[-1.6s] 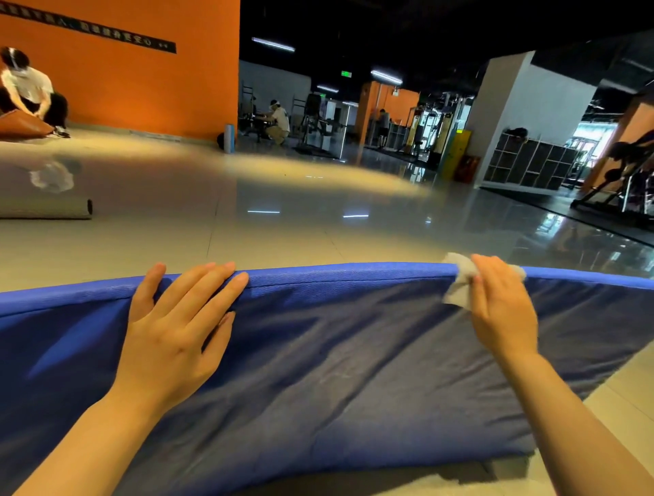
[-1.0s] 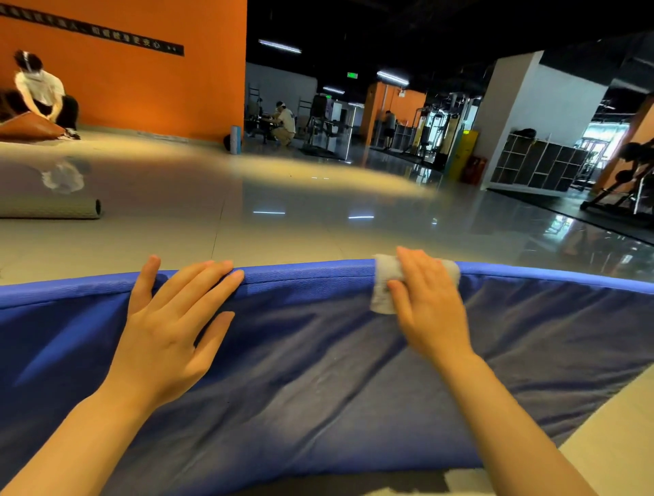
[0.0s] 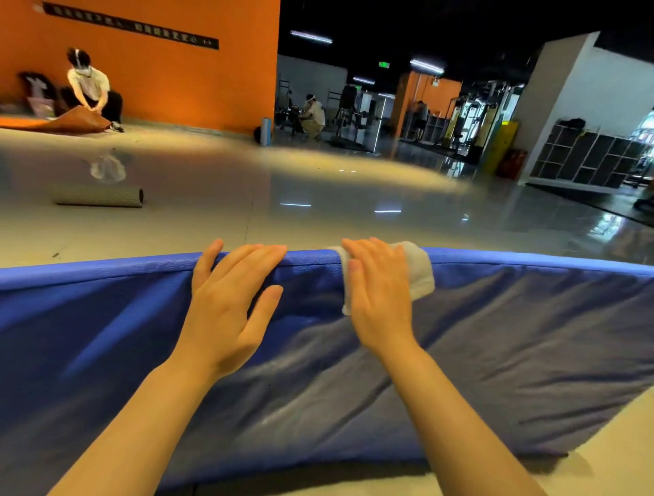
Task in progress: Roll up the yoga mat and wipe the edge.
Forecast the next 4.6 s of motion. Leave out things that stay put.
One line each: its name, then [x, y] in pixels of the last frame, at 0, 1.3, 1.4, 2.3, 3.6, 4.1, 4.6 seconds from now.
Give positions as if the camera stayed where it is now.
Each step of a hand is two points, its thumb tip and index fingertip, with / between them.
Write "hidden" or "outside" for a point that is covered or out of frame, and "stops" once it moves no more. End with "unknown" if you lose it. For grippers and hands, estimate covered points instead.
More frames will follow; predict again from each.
blue exercise mat: [312, 363] [270, 359] [270, 363] [288, 378] [260, 370] [253, 378] [235, 398]
white cleaning wipe: [393, 272] [341, 269] [343, 269] [324, 273] [331, 263] [387, 262] [222, 283]
left hand: [272, 282]/[282, 251] [85, 272]/[74, 243] [89, 271]/[78, 247] [209, 298]/[194, 254] [204, 299]/[179, 243] [170, 322]/[119, 247] [169, 328]/[103, 249]
right hand: [355, 256]/[343, 244] [321, 262]/[321, 243] [322, 260]/[319, 247] [281, 275]/[272, 251] [306, 249]/[300, 243] [392, 251]/[380, 248] [199, 283]/[196, 249]

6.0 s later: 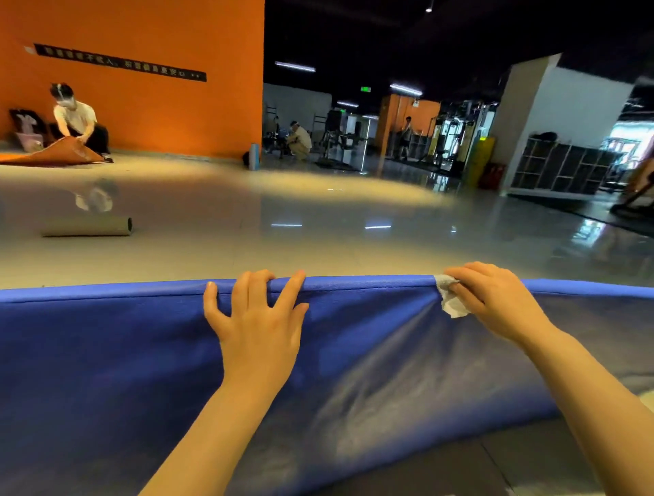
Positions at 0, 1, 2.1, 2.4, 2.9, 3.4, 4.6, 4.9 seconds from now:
blue exercise mat: [337, 373] [295, 375] [281, 396] [295, 376] [268, 390] [271, 382] [234, 380] [218, 381]
white cleaning wipe: [453, 294] [413, 280] [281, 290] [387, 280] [240, 286] [303, 282] [248, 277] [269, 268]
left hand: [293, 299]/[289, 275] [221, 339]/[190, 278] [208, 345]/[183, 281] [163, 350]/[120, 276] [155, 355]/[116, 282] [166, 346]/[117, 280] [117, 313]/[77, 270] [34, 304]/[18, 272]
right hand: [449, 279]/[443, 280] [400, 263]/[390, 279] [249, 301]/[249, 270] [365, 276]/[377, 255] [216, 301]/[210, 265] [275, 275]/[278, 259] [208, 289]/[209, 264] [225, 272]/[228, 262]

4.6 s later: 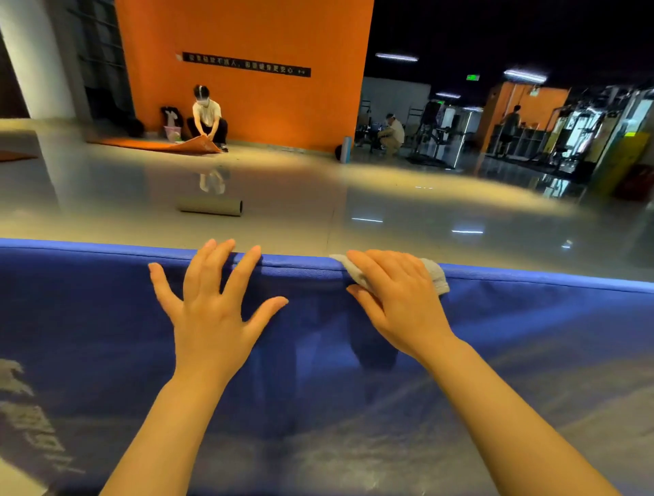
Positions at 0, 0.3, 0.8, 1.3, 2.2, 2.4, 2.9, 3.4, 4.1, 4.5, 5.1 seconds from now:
blue exercise mat: [378, 378] [361, 375] [352, 386] [366, 382] [385, 385] [372, 392] [379, 382] [361, 410] [387, 394] [345, 395] [308, 423]
white cleaning wipe: [393, 274] [413, 268] [431, 269] [432, 273] [472, 273] [400, 281] [455, 279] [298, 298] [274, 302] [359, 284] [267, 298]
left hand: [278, 291]/[250, 247] [221, 272]/[211, 243] [238, 294]/[224, 269] [239, 325]/[222, 274] [238, 316]/[212, 278] [240, 319]/[212, 281] [239, 317]/[211, 278] [231, 322]/[208, 277] [197, 331]/[177, 269] [141, 340]/[109, 273] [123, 347]/[79, 288]
right hand: [355, 281]/[354, 255] [370, 265]/[368, 256] [387, 258]/[368, 255] [428, 259]/[421, 260] [464, 259]/[456, 262] [352, 277]/[339, 266] [459, 273]/[452, 252] [303, 304]/[279, 266] [249, 307]/[239, 273] [361, 279]/[360, 252] [257, 300]/[255, 265]

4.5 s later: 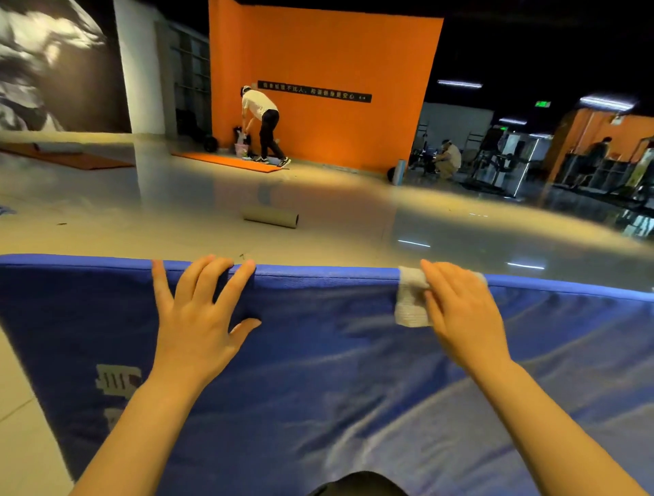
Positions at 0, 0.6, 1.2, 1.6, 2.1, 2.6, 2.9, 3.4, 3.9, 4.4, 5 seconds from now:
blue exercise mat: [409, 384] [378, 399] [370, 402] [404, 390] [411, 393] [406, 392] [392, 394] [394, 392] [361, 391] [325, 396] [308, 393]
white cleaning wipe: [424, 294] [349, 294] [334, 294] [369, 300] [308, 294] [205, 284] [191, 291] [122, 269] [215, 281] [173, 284] [168, 284]
left hand: [249, 314]/[242, 259] [239, 317]/[226, 267] [246, 313]/[229, 267] [359, 291]/[346, 266] [283, 269]/[276, 248] [263, 260]/[239, 275] [282, 295]/[260, 260] [190, 273]/[173, 243] [262, 273]/[255, 239] [222, 274]/[220, 244] [215, 262]/[226, 253]
right hand: [428, 289]/[426, 266] [343, 293]/[340, 267] [310, 296]/[298, 252] [407, 289]/[402, 279] [410, 291]/[406, 271] [414, 295]/[409, 280] [411, 287]/[404, 283] [413, 298]/[409, 284] [343, 285]/[352, 278] [287, 309]/[290, 272] [285, 304]/[289, 272]

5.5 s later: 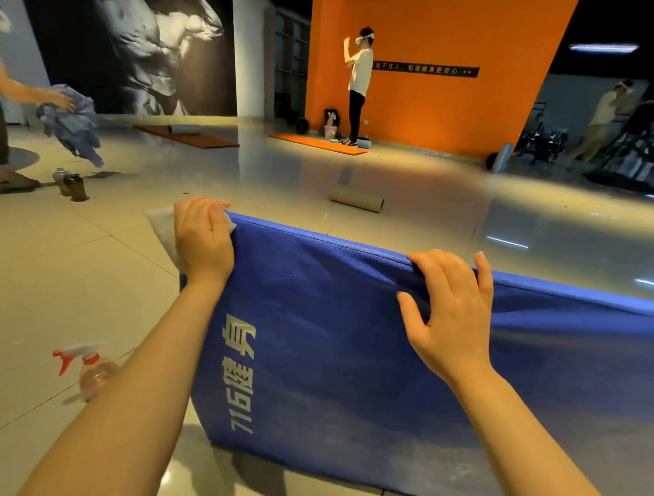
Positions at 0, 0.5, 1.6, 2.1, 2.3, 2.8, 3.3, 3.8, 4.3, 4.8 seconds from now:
blue exercise mat: [429, 384] [436, 385] [522, 406] [552, 396] [557, 394] [532, 404] [526, 405] [434, 384] [444, 391] [490, 400]
white cleaning wipe: [184, 230] [279, 248] [459, 283] [456, 282] [444, 286] outside [486, 286] [390, 269] [450, 275] [495, 288]
left hand: [210, 207]/[228, 211] [313, 228]/[316, 240] [527, 283]/[521, 243] [434, 261]/[428, 237] [415, 289]/[398, 245] [394, 310]/[398, 246] [392, 293]/[360, 236] [199, 213]/[149, 219] [224, 219]/[145, 214] [416, 287]/[412, 247]
right hand: [405, 289]/[410, 259] [408, 288]/[413, 255] [570, 340]/[607, 291] [459, 305]/[456, 253] [447, 288]/[449, 253] outside [487, 283]/[481, 262] [383, 270]/[381, 239] [446, 278]/[449, 249] [505, 294]/[498, 263]

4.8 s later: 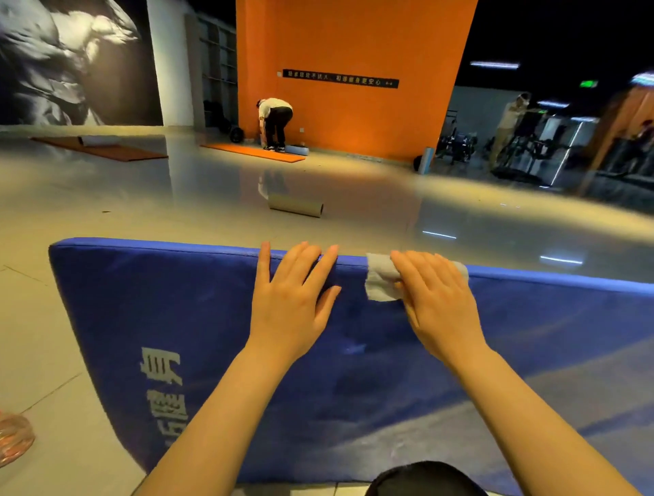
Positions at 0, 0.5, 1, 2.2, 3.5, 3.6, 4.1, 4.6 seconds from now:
blue exercise mat: [399, 373] [420, 371] [462, 268] [512, 429] [506, 426] [504, 426] [516, 406] [543, 430]
white cleaning wipe: [399, 276] [495, 282] [552, 194] [480, 479] [427, 314] [419, 322] [409, 352] [426, 325]
left hand: [331, 283]/[325, 248] [333, 297]/[322, 246] [396, 182]/[400, 150] [417, 360]/[426, 368] [402, 360]/[405, 346] [374, 314]/[370, 297] [391, 259]/[376, 244] [413, 310]/[421, 288]
right hand: [406, 280]/[399, 254] [486, 289]/[484, 272] [568, 199]/[575, 193] [488, 471]/[484, 481] [425, 307]/[437, 311] [418, 314]/[425, 316] [401, 341]/[400, 332] [424, 297]/[427, 286]

